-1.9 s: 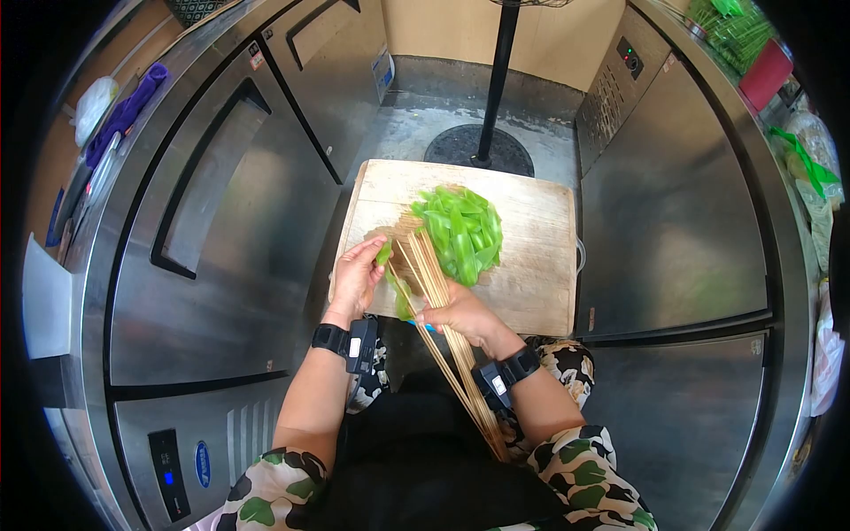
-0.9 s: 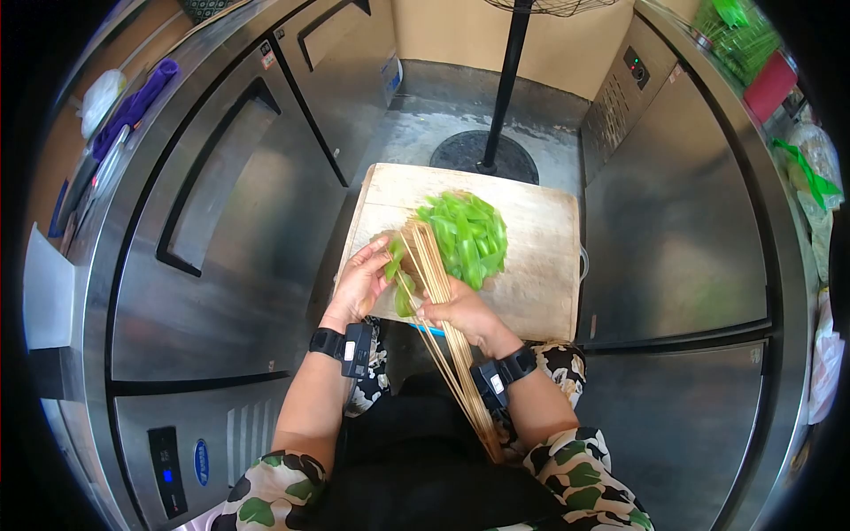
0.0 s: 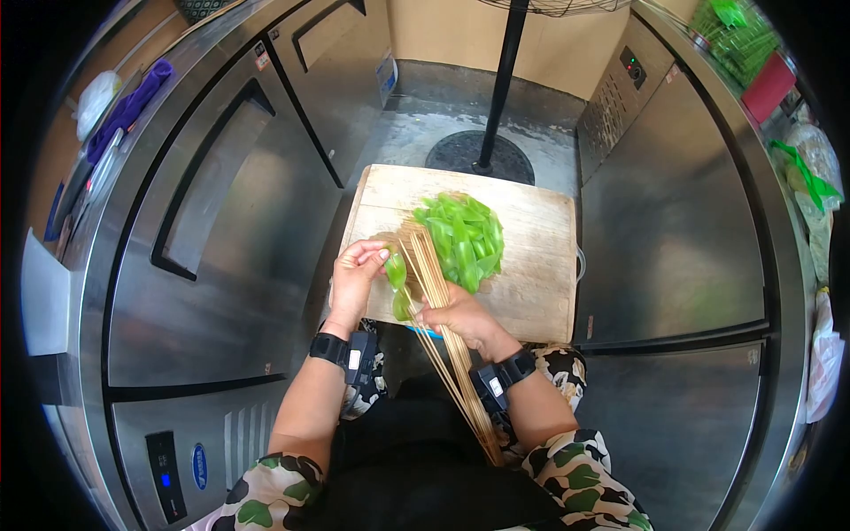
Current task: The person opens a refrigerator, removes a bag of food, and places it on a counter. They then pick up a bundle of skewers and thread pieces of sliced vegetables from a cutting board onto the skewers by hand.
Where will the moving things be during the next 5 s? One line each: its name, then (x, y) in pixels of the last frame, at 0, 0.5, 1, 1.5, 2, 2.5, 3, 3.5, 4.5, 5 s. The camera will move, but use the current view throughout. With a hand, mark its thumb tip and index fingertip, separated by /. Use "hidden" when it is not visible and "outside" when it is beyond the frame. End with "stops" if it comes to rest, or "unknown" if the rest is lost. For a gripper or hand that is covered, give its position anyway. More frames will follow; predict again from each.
bundle of bamboo skewers: (453, 337) (458, 339) (482, 347) (486, 343) (473, 344) (455, 348) (453, 345) (453, 345) (444, 335) (457, 338)
green vegetable slice: (396, 269) (410, 282) (439, 285) (445, 283) (431, 277) (408, 286) (411, 287) (408, 288) (403, 283) (418, 279)
green vegetable slice: hidden hidden hidden (423, 239) (403, 254) (374, 239) (371, 241) (375, 245) (382, 263) (395, 255)
left hand: (385, 254)/(384, 244) (405, 267)/(398, 262) (404, 248)/(405, 251) (419, 260)/(424, 239) (392, 264)/(389, 261) (378, 255)/(375, 251) (372, 248)/(368, 242) (375, 248)/(363, 227) (371, 251)/(379, 246) (389, 254)/(383, 241)
right hand: (418, 316)/(426, 302) (428, 311)/(426, 292) (463, 313)/(460, 292) (470, 313)/(466, 291) (454, 310)/(451, 291) (423, 316)/(423, 295) (419, 315)/(426, 297) (418, 317)/(425, 301) (408, 308)/(415, 290) (422, 304)/(430, 288)

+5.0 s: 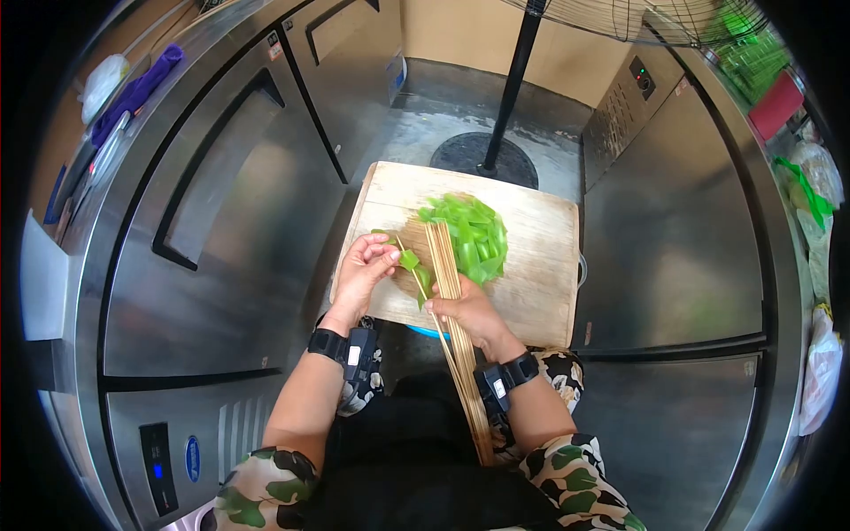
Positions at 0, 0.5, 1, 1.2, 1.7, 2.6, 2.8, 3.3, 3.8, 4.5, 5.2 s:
bundle of bamboo skewers: (460, 339) (465, 342) (473, 347) (475, 348) (468, 346) (447, 341) stops
green vegetable slice: (424, 279) (428, 282) (439, 285) (442, 286) (434, 285) (409, 283) stops
green vegetable slice: (401, 254) (378, 239) (384, 265) (380, 258) (389, 250) (376, 241) (376, 242) (388, 256) (387, 251) (390, 257) (398, 264)
left hand: (395, 252)/(389, 239) (370, 234)/(367, 228) (389, 272)/(385, 266) (380, 266)/(362, 258) (394, 260)/(387, 254) (376, 243)/(371, 236) (374, 243)/(372, 228) (383, 249)/(389, 247) (377, 242)/(386, 236) (382, 243)/(385, 235) (392, 252)/(395, 242)
right hand: (426, 304)/(435, 288) (433, 307)/(442, 292) (442, 310)/(450, 295) (444, 310)/(451, 295) (437, 311)/(440, 291) (415, 314)/(414, 293) (414, 316)/(413, 297) (418, 316)/(418, 298) stops

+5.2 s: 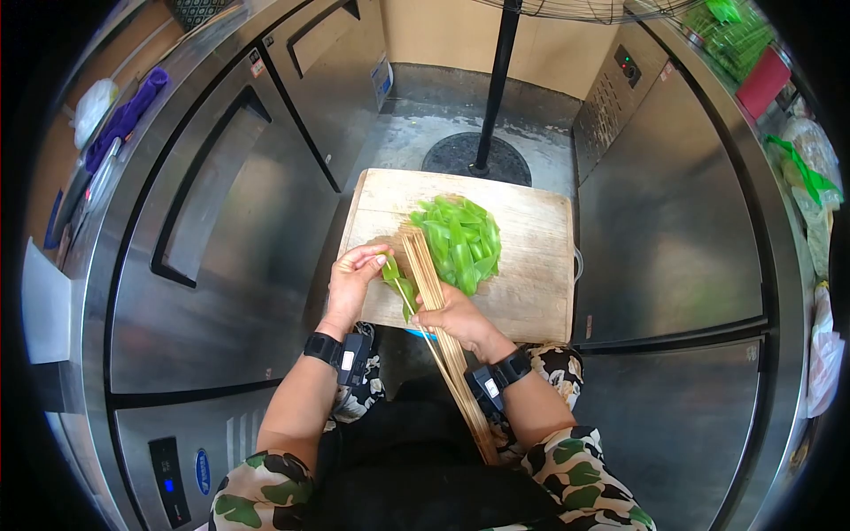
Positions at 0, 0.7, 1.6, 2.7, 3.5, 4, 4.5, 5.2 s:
bundle of bamboo skewers: (448, 342) (454, 345) (449, 344) (460, 350) (482, 359) (494, 343) (511, 348) (484, 350)
green vegetable slice: (390, 269) (404, 281) (392, 280) hidden hidden (434, 277) (480, 269) hidden
left hand: (384, 258)/(386, 248) (399, 271)/(403, 261) (369, 271)/(400, 277) (440, 343)/(450, 335) (466, 345)/(472, 333) (468, 343)/(472, 335) (497, 339)/(497, 339) (457, 344)/(466, 340)
right hand: (414, 319)/(418, 299) (420, 316)/(425, 297) (420, 316)/(419, 302) (438, 310)/(433, 290) (467, 315)/(460, 298) (479, 302)/(476, 291) (500, 301)/(493, 293) (468, 314)/(462, 302)

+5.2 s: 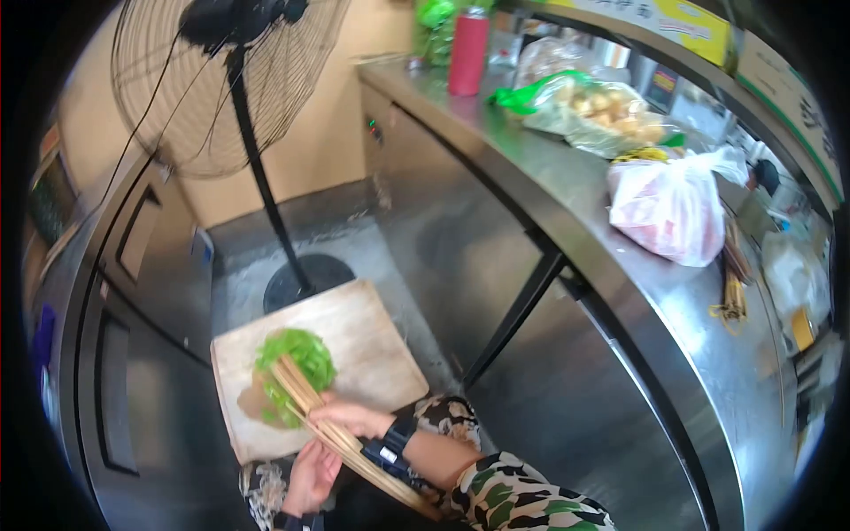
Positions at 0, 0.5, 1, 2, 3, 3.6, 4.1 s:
bundle of bamboo skewers: (343, 437) (368, 418) (364, 419) (372, 431) (363, 420) stops
green vegetable slice: hidden hidden hidden hidden (303, 379) (291, 382) (269, 353)
left hand: (316, 442)/(323, 436) (356, 415)/(357, 415) (360, 420)/(363, 417) (359, 422)/(373, 425) (298, 371)/(282, 369) (286, 373)/(283, 369) (272, 355)/(268, 355)
right hand: (310, 417)/(304, 411) (341, 386)/(336, 378) (346, 389)/(349, 376) (340, 397)/(340, 400) (333, 393)/(334, 389) (327, 400)/(330, 394) (325, 403)/(325, 398)

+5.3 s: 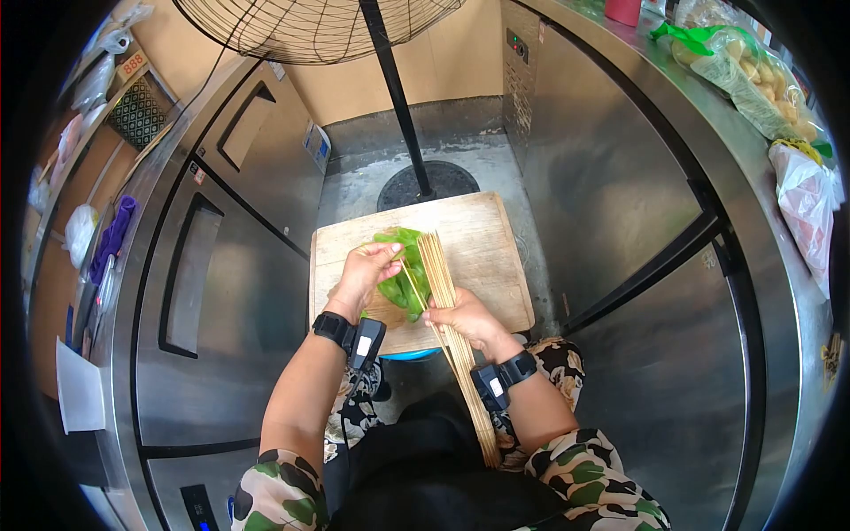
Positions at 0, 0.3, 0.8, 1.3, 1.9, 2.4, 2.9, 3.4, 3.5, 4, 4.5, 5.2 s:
green vegetable slice: (389, 246) (397, 255) (399, 256) (408, 267) (425, 285) (440, 291) (471, 292) (470, 290) (469, 291) (464, 293) (460, 292) (457, 292)
green vegetable slice: hidden hidden hidden hidden hidden hidden hidden (367, 269) (366, 272) (392, 261) (397, 261) (402, 271)
left hand: (397, 247)/(400, 249) (401, 255)/(405, 254) (390, 248)/(389, 243) (404, 262)/(396, 261) (420, 279)/(412, 279) (433, 290)/(428, 289) (392, 282)/(389, 276) (366, 273)/(367, 268) (361, 270)/(363, 264) (390, 258)/(392, 251) (395, 256)/(398, 249) (395, 262)/(399, 256)
right hand: (426, 315)/(428, 307) (428, 315)/(429, 306) (425, 315)/(429, 307) (427, 315)/(430, 306) (434, 313)/(432, 302) (446, 306)/(444, 303) (445, 315)/(444, 310) (436, 317)/(437, 311) (434, 318)/(436, 312) (427, 325)/(434, 314) stops

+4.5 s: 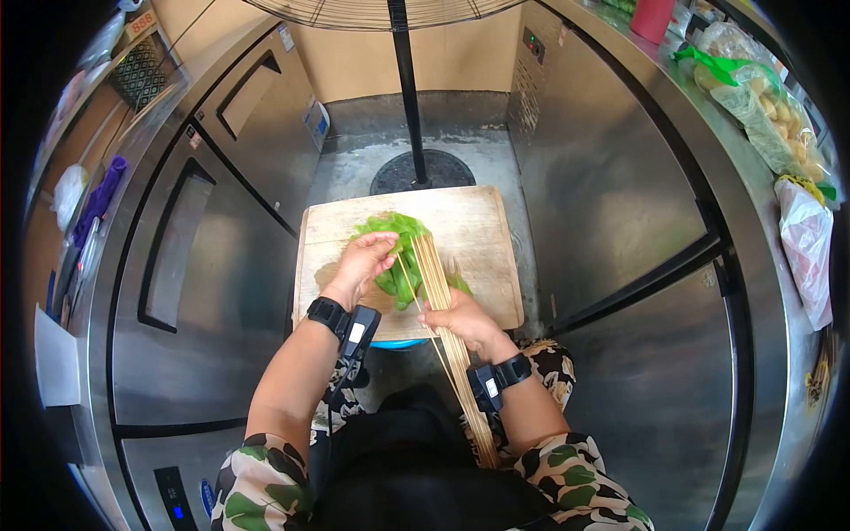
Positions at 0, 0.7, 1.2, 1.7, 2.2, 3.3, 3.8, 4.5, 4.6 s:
green vegetable slice: (393, 247) (398, 258) (396, 263) (413, 282) (425, 290) hidden hidden hidden hidden
left hand: (392, 241)/(395, 235) (392, 247)/(396, 242) (391, 252)/(391, 245) (409, 271)/(405, 268) (424, 283)/(420, 279) (368, 263)/(363, 261) (375, 277)/(366, 279) (354, 265)/(349, 257) (357, 268)/(347, 256)

